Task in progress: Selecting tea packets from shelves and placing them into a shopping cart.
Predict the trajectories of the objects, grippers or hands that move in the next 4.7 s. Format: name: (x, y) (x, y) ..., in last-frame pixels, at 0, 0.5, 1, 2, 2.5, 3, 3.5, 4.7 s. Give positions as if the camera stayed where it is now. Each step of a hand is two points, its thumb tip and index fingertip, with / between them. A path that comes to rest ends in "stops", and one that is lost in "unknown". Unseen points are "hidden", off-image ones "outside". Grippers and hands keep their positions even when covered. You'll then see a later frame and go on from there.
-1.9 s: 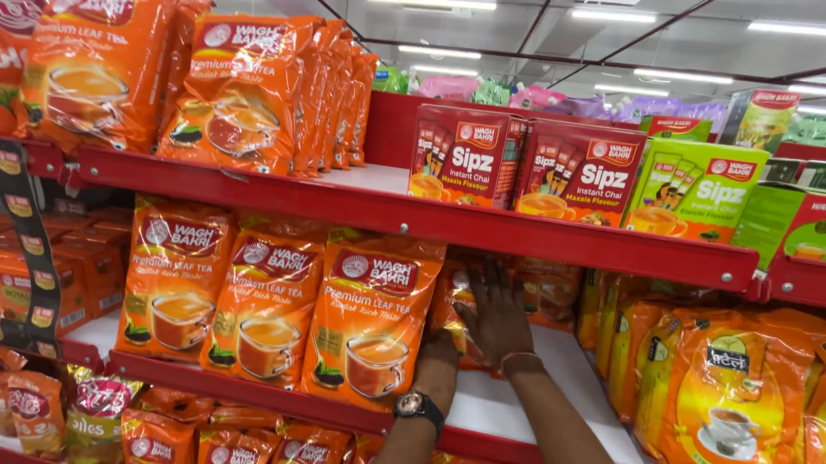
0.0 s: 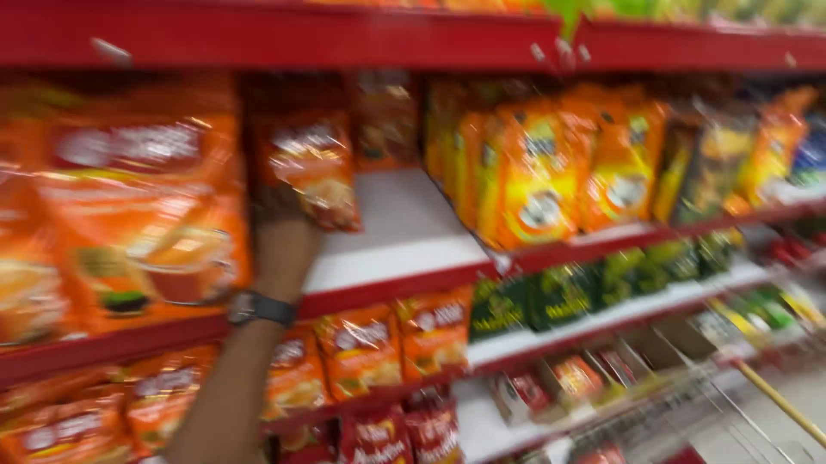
small orange Wagh Bakri tea packet: (314, 170) (254, 271) stops
left hand: (302, 211)/(287, 196) (452, 362)/(454, 359) outside outside outside outside outside outside

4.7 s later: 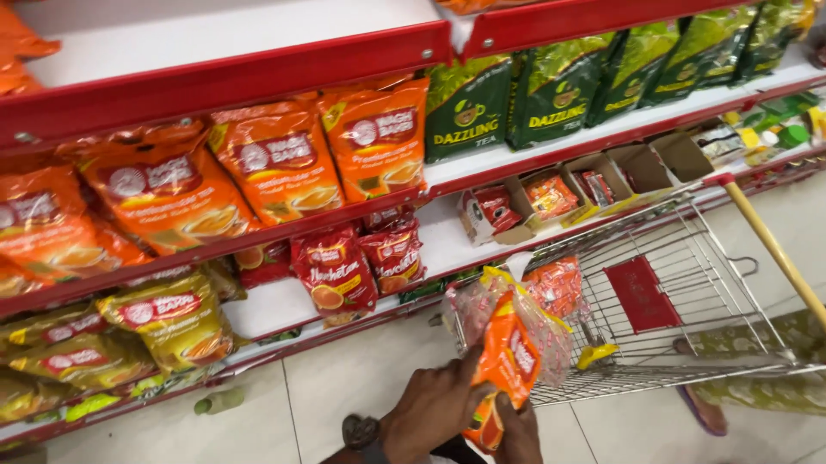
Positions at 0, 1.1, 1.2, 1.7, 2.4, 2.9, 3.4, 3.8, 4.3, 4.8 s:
small orange Wagh Bakri tea packet: (503, 370) (422, 400) (416, 402) (410, 389) (400, 343) (393, 352) (383, 358) (385, 365) (383, 375) (380, 384)
left hand: (490, 389)/(474, 339) (375, 369)/(433, 357) (372, 367)/(430, 357) (363, 345)/(413, 349) (395, 353)/(393, 328) (389, 376)/(389, 348) (379, 386)/(379, 355) (378, 387)/(381, 356) (365, 397)/(377, 364) (358, 402)/(374, 370)
right hand: (502, 396)/(499, 371) (393, 415)/(414, 351) (387, 418)/(406, 357) (439, 387)/(455, 357) (453, 281)/(452, 284) (440, 264)/(444, 263) (436, 254)/(444, 251) (462, 321)/(464, 315) (454, 395)/(452, 381) (438, 402)/(438, 391)

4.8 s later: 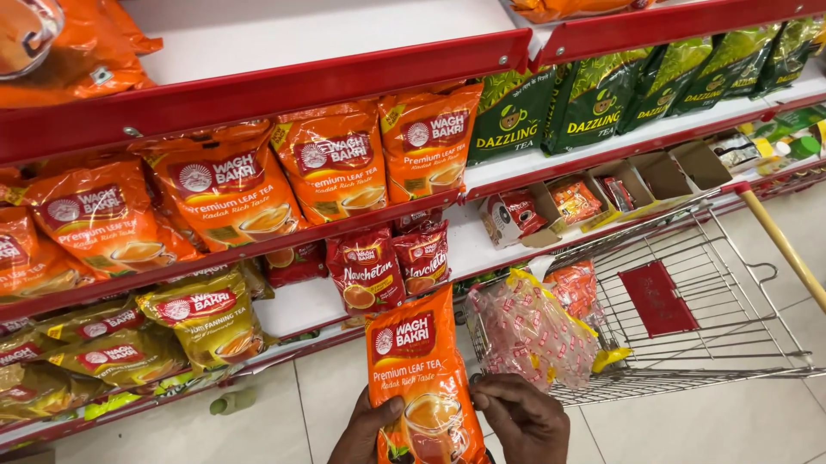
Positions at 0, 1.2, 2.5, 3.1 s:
small orange Wagh Bakri tea packet: (419, 380) (435, 389) (445, 401) (440, 403)
left hand: (403, 397)/(411, 367) (416, 415)/(420, 376) (451, 434)/(434, 366) (448, 432)/(430, 368)
right hand: (481, 399)/(482, 388) (495, 360)/(495, 352) (445, 392)/(438, 375) (445, 406)/(441, 396)

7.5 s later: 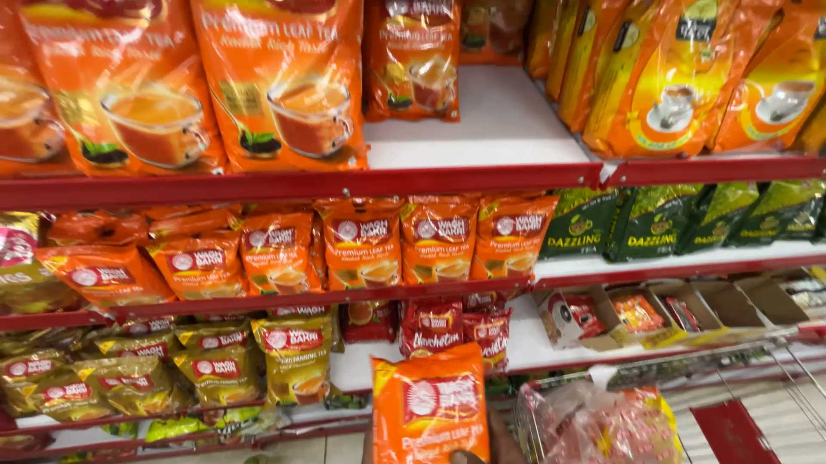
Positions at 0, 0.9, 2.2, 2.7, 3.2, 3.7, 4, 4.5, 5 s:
small orange Wagh Bakri tea packet: (430, 415) (409, 85) (407, 125) (403, 107) (399, 83) (402, 77) (401, 67) stops
right hand: (462, 432)/(484, 380) (431, 71)/(441, 36) (439, 61)/(445, 40) (479, 48)/(491, 24) (409, 130)/(449, 4) (405, 136)/(429, 6) (403, 135)/(428, 12) (503, 360)/(511, 335) outside

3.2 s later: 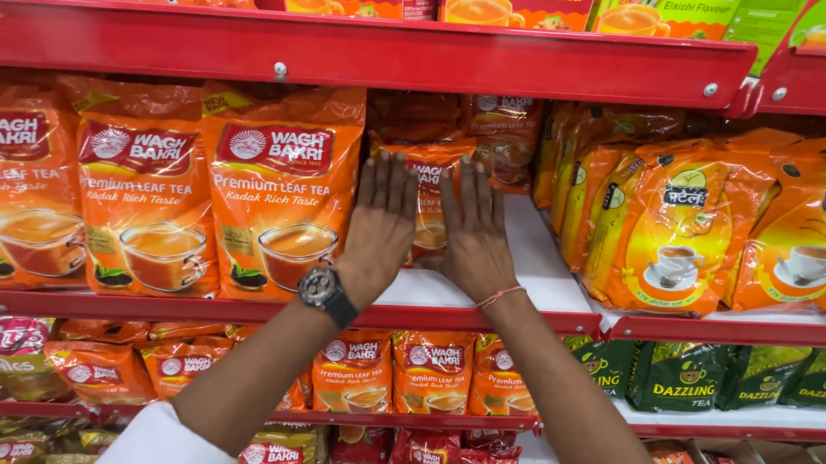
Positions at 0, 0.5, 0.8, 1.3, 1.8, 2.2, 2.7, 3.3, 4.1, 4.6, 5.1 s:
left hand: (404, 227)/(411, 165) (392, 228)/(392, 179) (403, 248)/(390, 180) (404, 235)/(398, 204) (453, 328)/(425, 311) outside outside outside outside outside outside
right hand: (417, 262)/(454, 168) (414, 266)/(441, 163) (412, 264)/(440, 167) outside outside outside outside outside outside outside outside

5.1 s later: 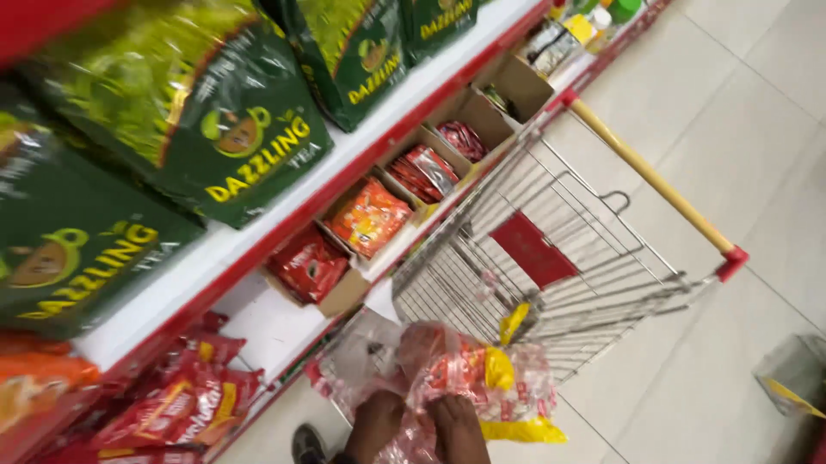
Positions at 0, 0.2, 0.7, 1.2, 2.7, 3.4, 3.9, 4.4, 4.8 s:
clear plastic bundle of orange packets: (445, 361) (441, 360) (430, 377) (422, 385) (433, 374) (433, 372) stops
left hand: (401, 407)/(401, 401) (405, 402)/(403, 370) (395, 396)/(409, 377) (376, 398)/(382, 368) (461, 382)/(453, 379) (449, 383)/(454, 380) (460, 381)/(461, 375) (456, 388)/(468, 378) (459, 391)/(473, 379)
right hand: (436, 423)/(428, 406) (427, 398)/(422, 386) (473, 394)/(473, 367) (463, 394)/(463, 388) (470, 383)/(465, 376) (473, 380)/(469, 376) (472, 390)/(472, 387) (474, 387)/(475, 380) (471, 374)/(465, 377)

